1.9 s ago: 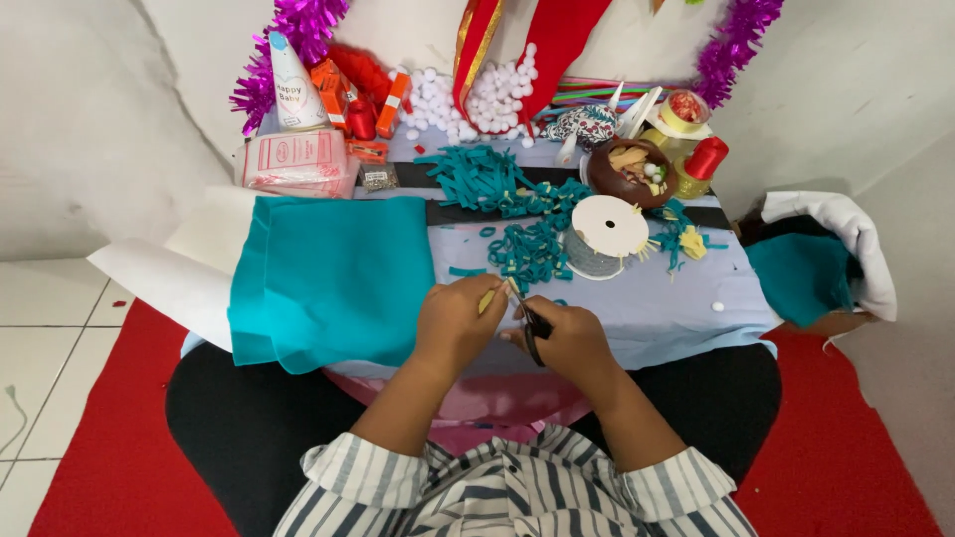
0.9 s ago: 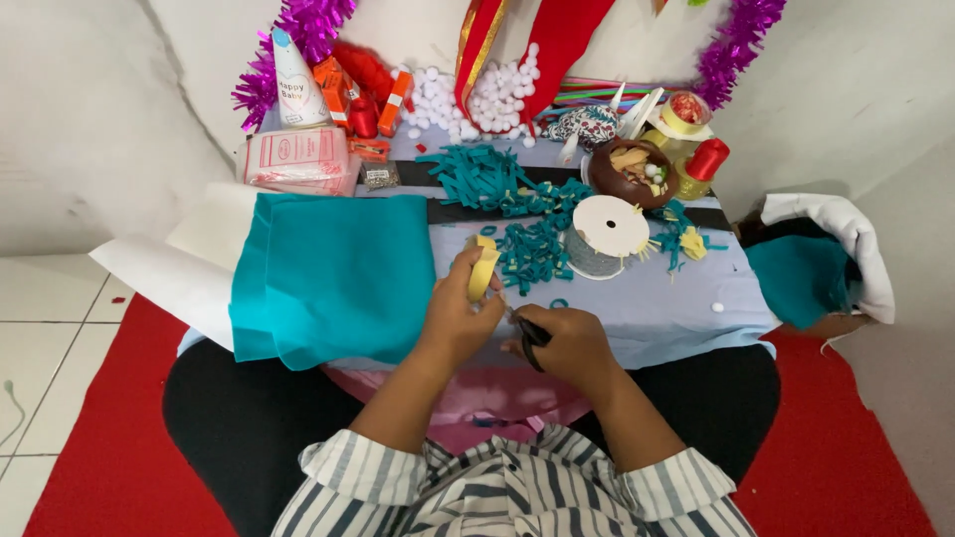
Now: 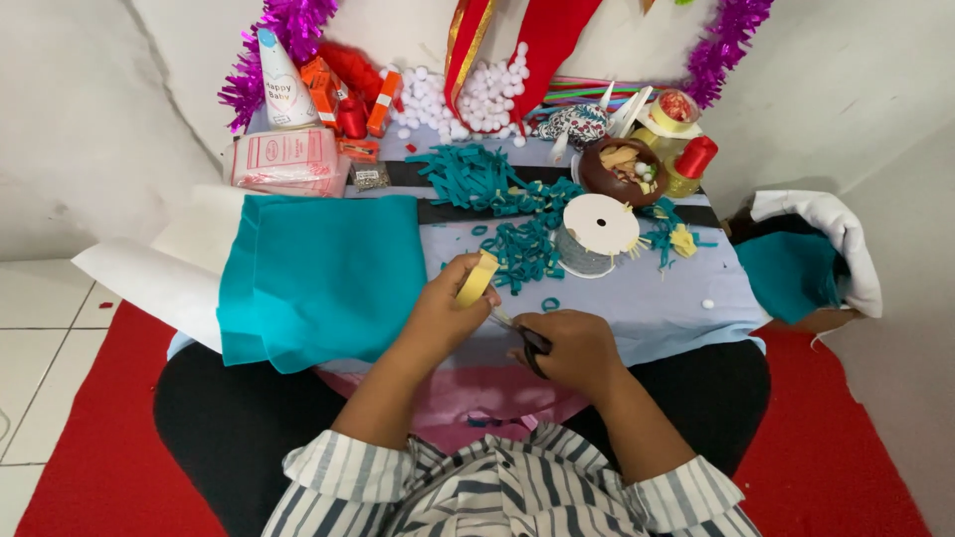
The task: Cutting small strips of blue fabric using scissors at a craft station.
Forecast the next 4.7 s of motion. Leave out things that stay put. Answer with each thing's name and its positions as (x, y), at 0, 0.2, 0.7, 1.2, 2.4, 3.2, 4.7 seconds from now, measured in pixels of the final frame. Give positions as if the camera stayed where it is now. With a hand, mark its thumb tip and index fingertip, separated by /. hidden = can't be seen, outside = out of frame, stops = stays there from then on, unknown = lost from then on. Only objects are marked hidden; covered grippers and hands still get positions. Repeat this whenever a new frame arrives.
black-handled scissors: (525, 340) (529, 336) (541, 311) (578, 285) (666, 227) (678, 220) (530, 307)
yellow tape roll: (476, 279) (479, 276) (500, 239) (498, 256) (489, 264) (486, 266) (483, 279)
left hand: (491, 298)/(488, 262) (495, 298)/(494, 256) (504, 263)/(520, 224) (516, 280)/(509, 240) (503, 279)/(506, 254) (492, 274)/(501, 259) (492, 279)/(500, 277)
right hand: (513, 342)/(515, 323) (513, 338)/(516, 319) (522, 328)/(518, 292) (538, 290)/(554, 265) (627, 238)/(647, 216) (649, 221)/(670, 210) (509, 322)/(517, 310)

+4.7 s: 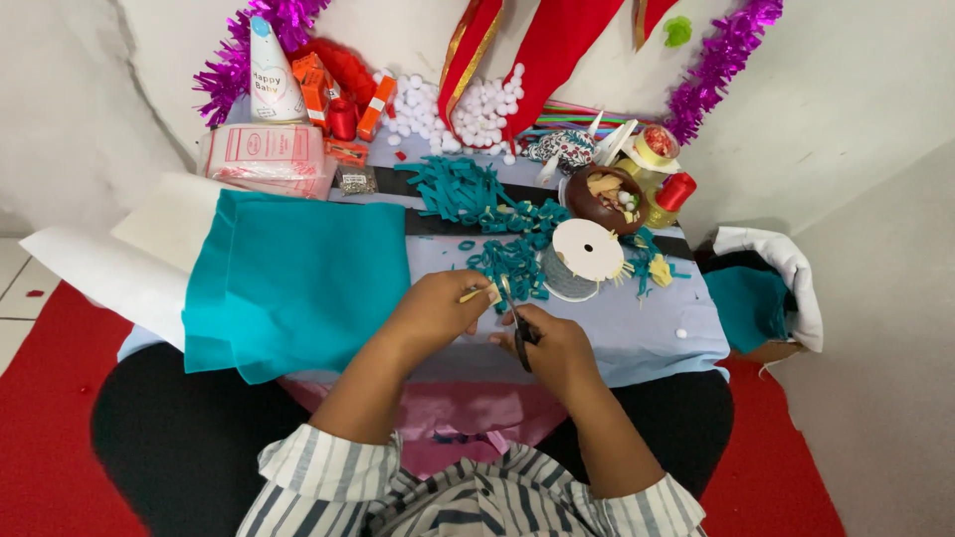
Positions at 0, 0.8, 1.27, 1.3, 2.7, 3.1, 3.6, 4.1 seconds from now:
black-handled scissors: (519, 325) (504, 354) (555, 318) (555, 317) (652, 232) (523, 328) (503, 342) (505, 344)
left hand: (486, 295)/(493, 293) (479, 298)/(485, 264) (500, 306)/(500, 270) (504, 309)/(504, 273) (474, 290)/(482, 273) (481, 303)/(489, 251) (488, 306)/(499, 248) (490, 303)/(509, 258)
right hand: (497, 339)/(506, 327) (488, 363)/(489, 336) (515, 326)/(530, 302) (515, 325)/(531, 303) (623, 241)/(646, 221) (490, 330)/(502, 311) (481, 344)/(495, 334) (481, 351)/(489, 342)

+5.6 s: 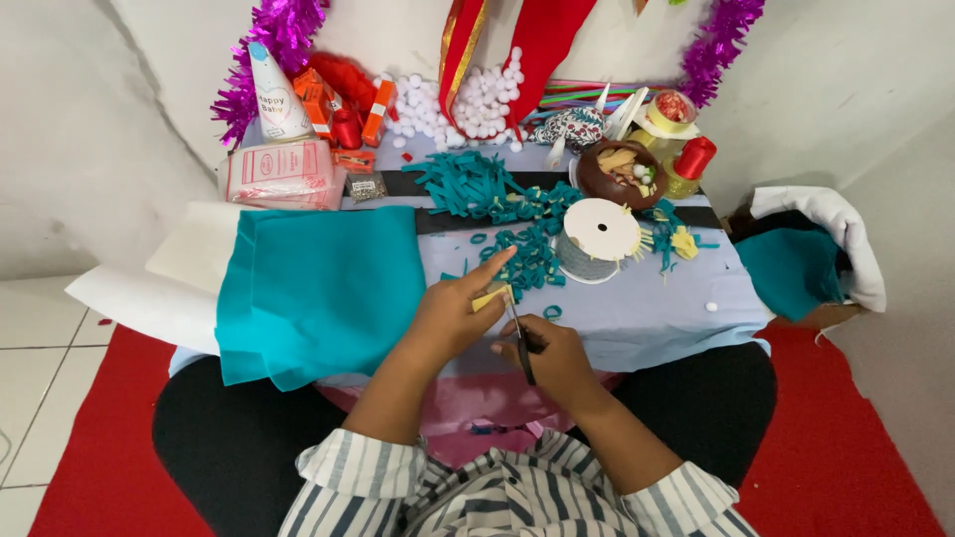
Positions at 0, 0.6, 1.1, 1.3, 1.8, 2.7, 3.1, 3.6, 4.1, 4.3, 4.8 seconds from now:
black-handled scissors: (522, 336) (523, 335) (519, 342) (518, 344) (512, 344) (551, 320) (654, 279) (653, 261) (657, 257) (659, 254) (648, 255)
yellow tape roll: (486, 298) (487, 297) (448, 255) (450, 255) (454, 258) (479, 275) (456, 263) stops
left hand: (501, 300)/(511, 251) (500, 297)/(512, 258) (490, 297)/(499, 288) (490, 303)/(493, 299) (486, 298)/(492, 297) (505, 312)/(514, 308) (494, 298)/(504, 281) (490, 297)/(499, 289) stops
right hand: (496, 344)/(502, 334) (498, 340)/(503, 331) (493, 347)/(503, 327) (497, 346)/(505, 325) (506, 345)/(504, 328) (521, 323)/(532, 305) (621, 265)/(651, 252) (624, 257)/(661, 236) (626, 252)/(658, 234) (630, 251)/(664, 228) (620, 254)/(651, 227)

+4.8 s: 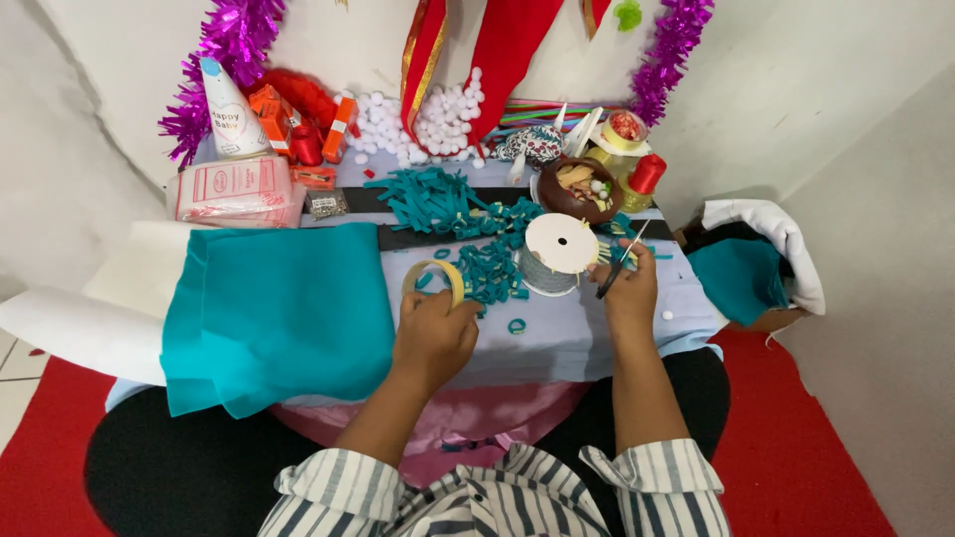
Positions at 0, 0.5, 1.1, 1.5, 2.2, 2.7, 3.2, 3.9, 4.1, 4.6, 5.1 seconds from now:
black-handled scissors: (616, 267) (621, 259) (545, 322) (527, 330) (522, 341) (527, 343) (526, 344) (504, 341) (499, 344) stops
yellow tape roll: (434, 282) (434, 283) (432, 282) (468, 309) (474, 305) (464, 299) (463, 307) (447, 302) (448, 311) (450, 318) (451, 323)
left hand: (465, 310)/(476, 308) (466, 310)/(476, 310) (450, 304)/(447, 266) (475, 335)/(485, 275) (490, 334)/(511, 282) (489, 329)/(500, 315) (491, 325)/(492, 326) (468, 314)/(471, 311) (465, 302)/(468, 301) (463, 311)/(464, 306) (465, 317)/(464, 314)
right hand: (589, 266)/(618, 240) (596, 260)/(621, 246) (514, 319)/(528, 300) (500, 322)/(510, 302) (502, 325)/(511, 318) (511, 329)/(516, 327) (509, 325)/(515, 325) (479, 344)/(496, 326) (472, 350)/(494, 334) (472, 352)/(489, 340) (473, 352)/(486, 337)

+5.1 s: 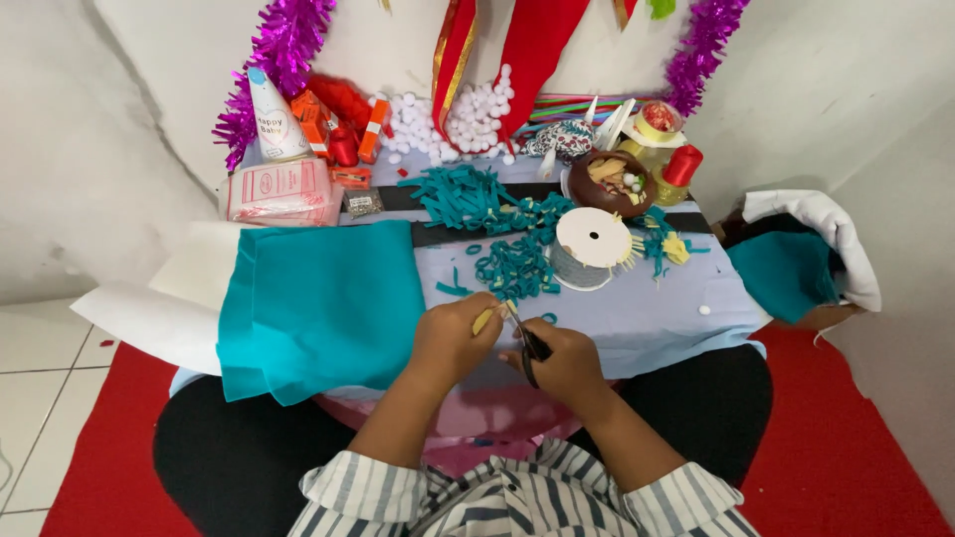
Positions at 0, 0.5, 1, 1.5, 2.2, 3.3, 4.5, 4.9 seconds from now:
black-handled scissors: (527, 340) (527, 339) (532, 334) (521, 356) (545, 341) (666, 218) (649, 276) (536, 344)
yellow tape roll: (483, 319) (483, 320) (478, 314) (484, 304) (468, 304) (478, 307) (473, 297) (479, 309)
left hand: (497, 313)/(496, 310) (500, 312)/(497, 309) (494, 310)/(491, 300) (497, 319)/(493, 289) (486, 311)/(480, 288) (497, 326)/(504, 311) (493, 319)/(498, 301) (487, 315)/(485, 265)
right hand: (505, 348)/(518, 334) (503, 344)/(515, 333) (510, 343)/(521, 331) (508, 355)/(513, 342) (518, 344)/(526, 326) (638, 228)/(650, 186) (614, 264)/(633, 249) (512, 358)/(525, 334)

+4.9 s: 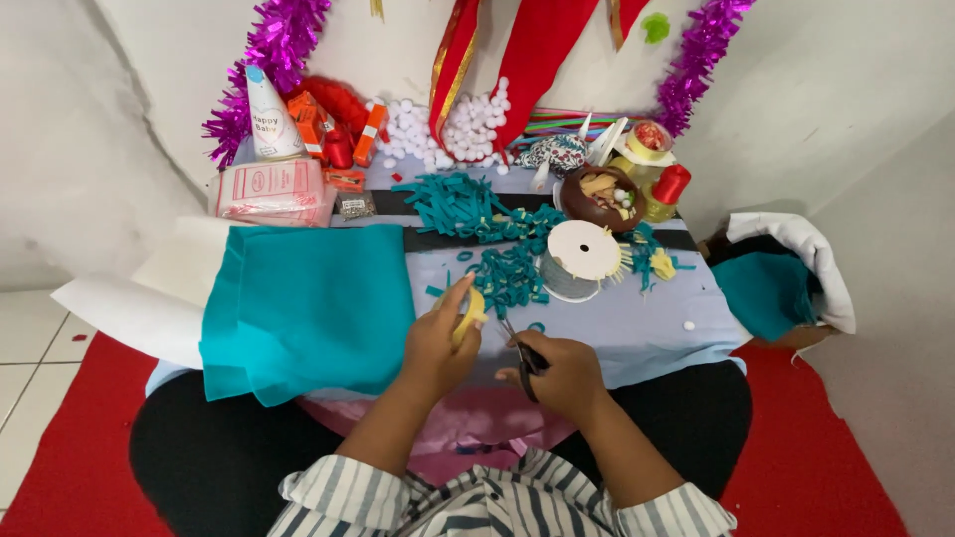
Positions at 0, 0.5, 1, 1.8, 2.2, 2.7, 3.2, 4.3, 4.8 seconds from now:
black-handled scissors: (522, 354) (515, 362) (513, 363) (511, 359) (511, 359) (510, 360) stops
yellow tape roll: (467, 316) (468, 325) (471, 330) (474, 336) (474, 336) (474, 335) (475, 338) (444, 305) (458, 313)
left hand: (474, 323)/(474, 272) (473, 321)/(480, 278) (480, 323)/(487, 284) (484, 331)/(490, 285) (483, 331)/(489, 284) (485, 334)/(490, 286) (484, 334)/(491, 287) (474, 325)/(469, 283) (476, 332)/(484, 293)
right hand: (498, 367)/(511, 343) (493, 371)/(507, 348) (493, 369)/(503, 354) (492, 363)/(494, 359) (496, 364)/(493, 357) (487, 369)/(494, 356) (495, 369)/(492, 357) (492, 367)/(504, 345) (511, 369)/(502, 346)

